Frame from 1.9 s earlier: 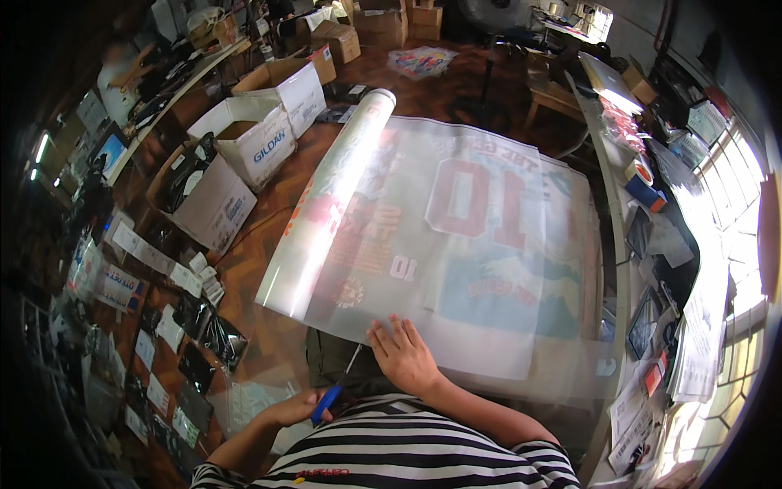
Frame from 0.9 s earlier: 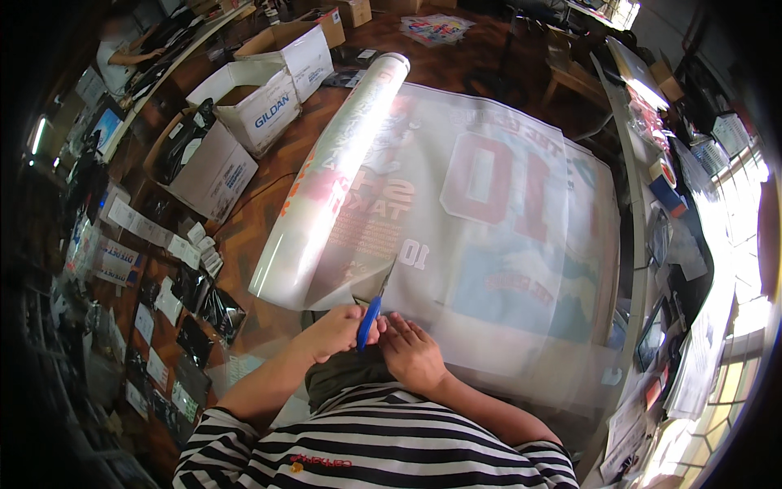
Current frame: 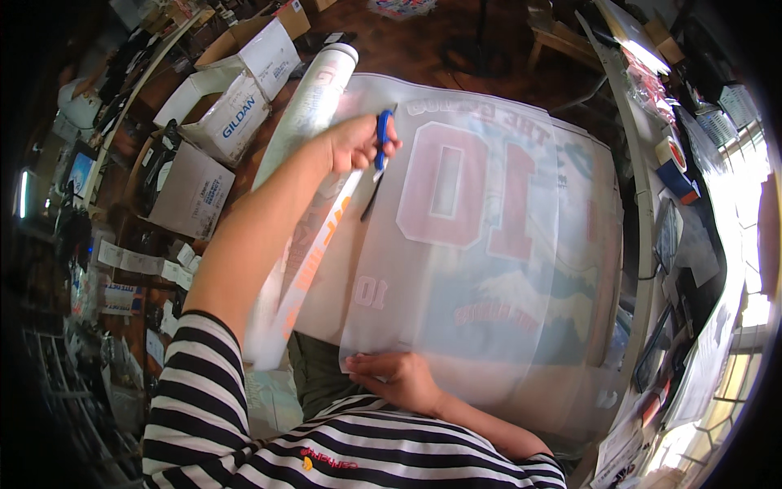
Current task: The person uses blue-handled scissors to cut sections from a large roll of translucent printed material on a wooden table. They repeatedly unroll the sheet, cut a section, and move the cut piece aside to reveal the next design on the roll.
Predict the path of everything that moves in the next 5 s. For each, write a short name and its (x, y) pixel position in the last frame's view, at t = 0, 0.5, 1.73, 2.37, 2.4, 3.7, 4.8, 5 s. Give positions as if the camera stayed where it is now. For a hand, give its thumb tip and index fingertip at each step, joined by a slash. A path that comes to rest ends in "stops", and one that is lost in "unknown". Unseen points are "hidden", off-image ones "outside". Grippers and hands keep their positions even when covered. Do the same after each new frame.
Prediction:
blue-handled scissors: (385, 128) (358, 57) (259, 328) (236, 311) (240, 308) (317, 396) (371, 206) (387, 161)
roll of printed translucent film: (291, 189) (291, 189) (310, 174) (316, 190) (316, 187) (322, 176) stops
film sheet with red number 10: (455, 232) (464, 238) (447, 418) (447, 418) (447, 418) hidden hidden hidden
film sheet with orange Shiba dog print: (318, 269) (318, 269) (318, 269) (329, 229) (345, 224) (449, 257) (468, 236) (467, 229)
left hand: (394, 134)/(395, 145) (364, 68)/(371, 71) (254, 346)/(238, 326) (241, 318)/(232, 315) (242, 317)/(233, 315) (321, 416)/(325, 406) (380, 221)/(378, 233) (398, 174)/(396, 186)
right hand: (359, 378)/(352, 368) (504, 319)/(546, 295) (375, 251)/(380, 251) (488, 192)/(489, 207) (514, 200)/(514, 216) (364, 365)/(356, 344) (361, 361)/(357, 349) (358, 364)/(355, 353)

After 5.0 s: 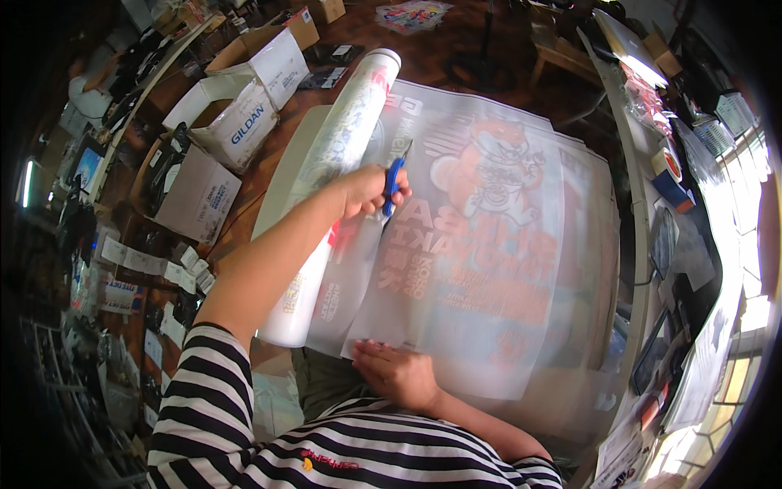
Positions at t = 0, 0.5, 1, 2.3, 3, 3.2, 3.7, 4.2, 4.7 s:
blue-handled scissors: (396, 171) (427, 80) (292, 204) (297, 312) (258, 319) (249, 313) (237, 335) (313, 385) (329, 366)
roll of printed translucent film: (330, 183) (330, 183) (330, 183) (354, 168) (327, 183) (310, 190) stops
film sheet with orange Shiba dog print: (470, 235) (473, 215) (474, 245) (502, 276) (502, 276) (502, 276) (502, 276) hidden hidden
film sheet with white Tea Time print: (360, 238) (360, 238) (360, 238) (369, 194) (280, 268) (315, 260) (431, 258) (421, 284) (428, 273)
left hand: (406, 184)/(403, 195) (436, 86)/(434, 96) (298, 216)/(283, 202) (298, 318)/(279, 315) (274, 303)/(254, 303) (260, 301)/(243, 302) (262, 336)/(244, 330) (319, 410)/(329, 392) (329, 390)/(331, 394)
right hand: (363, 364)/(360, 353) (376, 370)/(365, 357) (522, 305)/(556, 292) (374, 223)/(409, 222) (364, 148)/(370, 154) (483, 140)/(486, 140) (538, 274)/(564, 259) (354, 360)/(346, 340) (362, 369)/(355, 348)

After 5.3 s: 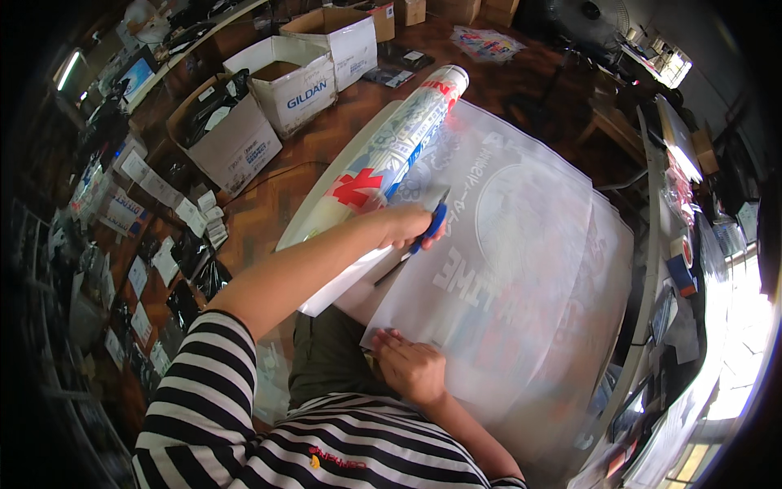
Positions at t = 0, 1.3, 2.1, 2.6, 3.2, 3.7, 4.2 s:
blue-handled scissors: (434, 220) (322, 202) (310, 292) (283, 273) (269, 329) (321, 362) (321, 370)
roll of printed translucent film: (373, 177) (373, 177) (396, 173) (383, 181) stops
film sheet with white Tea Time print: (495, 251) (528, 291) (431, 432) (431, 432) (431, 432) hidden hidden
film sheet with Nekojira cat print: hidden (424, 204) (418, 189) (433, 206) (478, 259) (480, 278) (483, 279)
left hand: (442, 227)/(436, 240) (322, 224)/(310, 195) (295, 300)/(294, 265) (289, 283)/(274, 258) (289, 348)/(277, 333) (317, 382)/(318, 381) (317, 392)/(324, 391)
right hand: (383, 350)/(383, 343) (593, 345)/(598, 339) (400, 231)/(402, 238) (510, 208)/(502, 222) (499, 322)/(539, 305) (370, 347)/(368, 329) (368, 353)/(368, 334)

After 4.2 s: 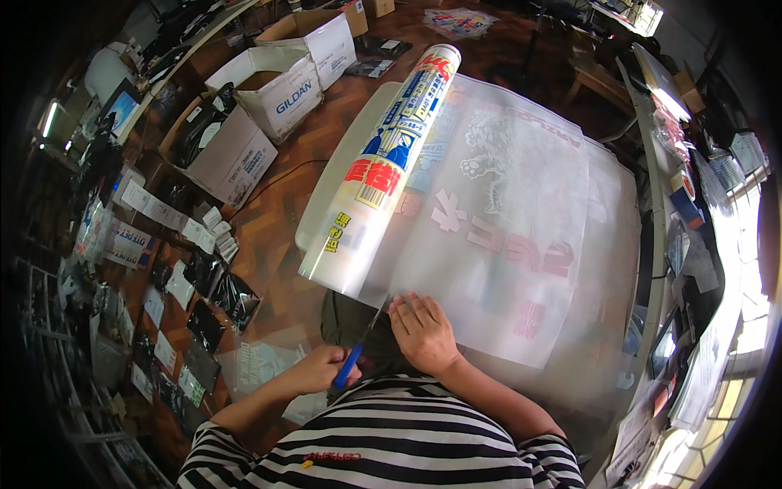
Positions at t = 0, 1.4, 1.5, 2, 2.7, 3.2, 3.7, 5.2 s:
blue-handled scissors: (356, 352) (418, 231) (423, 218) (454, 142) (456, 75) (461, 56) (398, 138) (347, 271)
film sheet with Nekojira cat print: (501, 220) (520, 212) (519, 211) (519, 195) (515, 178) (507, 193) (562, 239) (557, 242)
left hand: (355, 376)/(362, 373) (427, 244)/(421, 256) (432, 230)/(425, 241) (465, 152)/(458, 159) (465, 77)/(464, 86) (467, 61)/(467, 66) (388, 164)/(391, 148) (336, 284)/(329, 245)
right hand: (400, 325)/(398, 305) (408, 329)/(404, 310) (407, 328)/(403, 311) (410, 318)/(410, 311) (519, 288)/(542, 268) (533, 296)/(576, 287) (617, 325)/(624, 313) (487, 261)/(494, 244)

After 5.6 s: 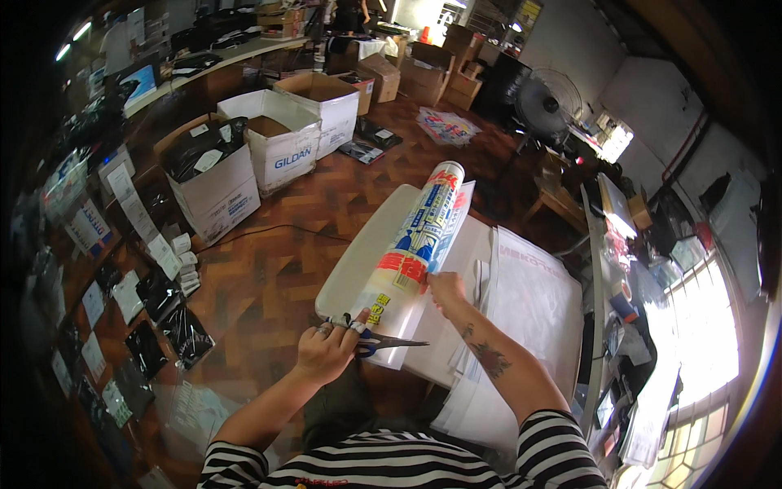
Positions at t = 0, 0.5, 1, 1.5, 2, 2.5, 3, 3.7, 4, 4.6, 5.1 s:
blue-handled scissors: (373, 342) (318, 330) (343, 414) (403, 428) (428, 426) (467, 378) (485, 352) (494, 340) stops
roll of printed translucent film: (412, 251) (399, 254) (387, 248) stops
film sheet with blue cityscape print: (450, 238) (506, 273) (496, 307) (498, 312) (502, 313) (499, 305) (499, 303) stops
left hand: (350, 344)/(363, 313) (327, 338)/(314, 330) (351, 436)/(339, 424) (395, 452)/(386, 439) (427, 445)/(423, 449) (477, 389)/(475, 395) (501, 355)/(501, 360) (509, 339)/(509, 342) (507, 338)/(509, 340) (507, 338)/(506, 342) (510, 344)/(505, 345)
right hand: (423, 276)/(425, 286) (570, 309)/(566, 316) (446, 384)/(466, 352) (456, 398)/(460, 385) (460, 397)/(462, 393) (458, 404)/(462, 396) (459, 400)/(465, 395) (533, 349)/(543, 351) (539, 343)/(535, 346) (538, 345)/(536, 351) (538, 343)/(539, 354)

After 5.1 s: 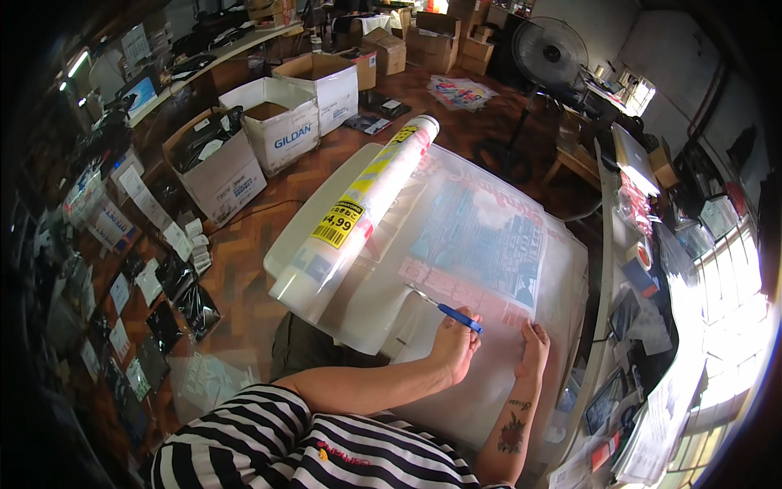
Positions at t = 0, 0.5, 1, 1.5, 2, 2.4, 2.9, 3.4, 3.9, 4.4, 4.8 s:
blue-handled scissors: (448, 311) (448, 310) (449, 307) (448, 306) (405, 313) (377, 304) (391, 273) (420, 211) (456, 142) (337, 177) (242, 249)
film sheet with blue cityscape print: (474, 263) (475, 258) (474, 256) (478, 254) (475, 261) (474, 261) (472, 263) (480, 260) (478, 257) (471, 274) (507, 300)
left hand: (476, 315)/(471, 317) (473, 321)/(470, 324) (475, 311)/(471, 308) (475, 306)/(472, 304) (420, 320)/(420, 321) (380, 316)/(376, 325) (395, 287)/(393, 292) (425, 221)/(423, 227) (460, 150)/(459, 151) (343, 205)/(353, 188) (257, 275)/(255, 254)
right hand: (526, 319)/(526, 332) (535, 315)/(532, 324) (533, 315)/(532, 325) (540, 307)/(537, 313) (528, 318)/(525, 321) (521, 329)/(541, 323) (406, 324)/(419, 292) (403, 326)/(417, 295) (429, 331)/(442, 306) (516, 348)/(540, 329) (553, 375)/(572, 355)

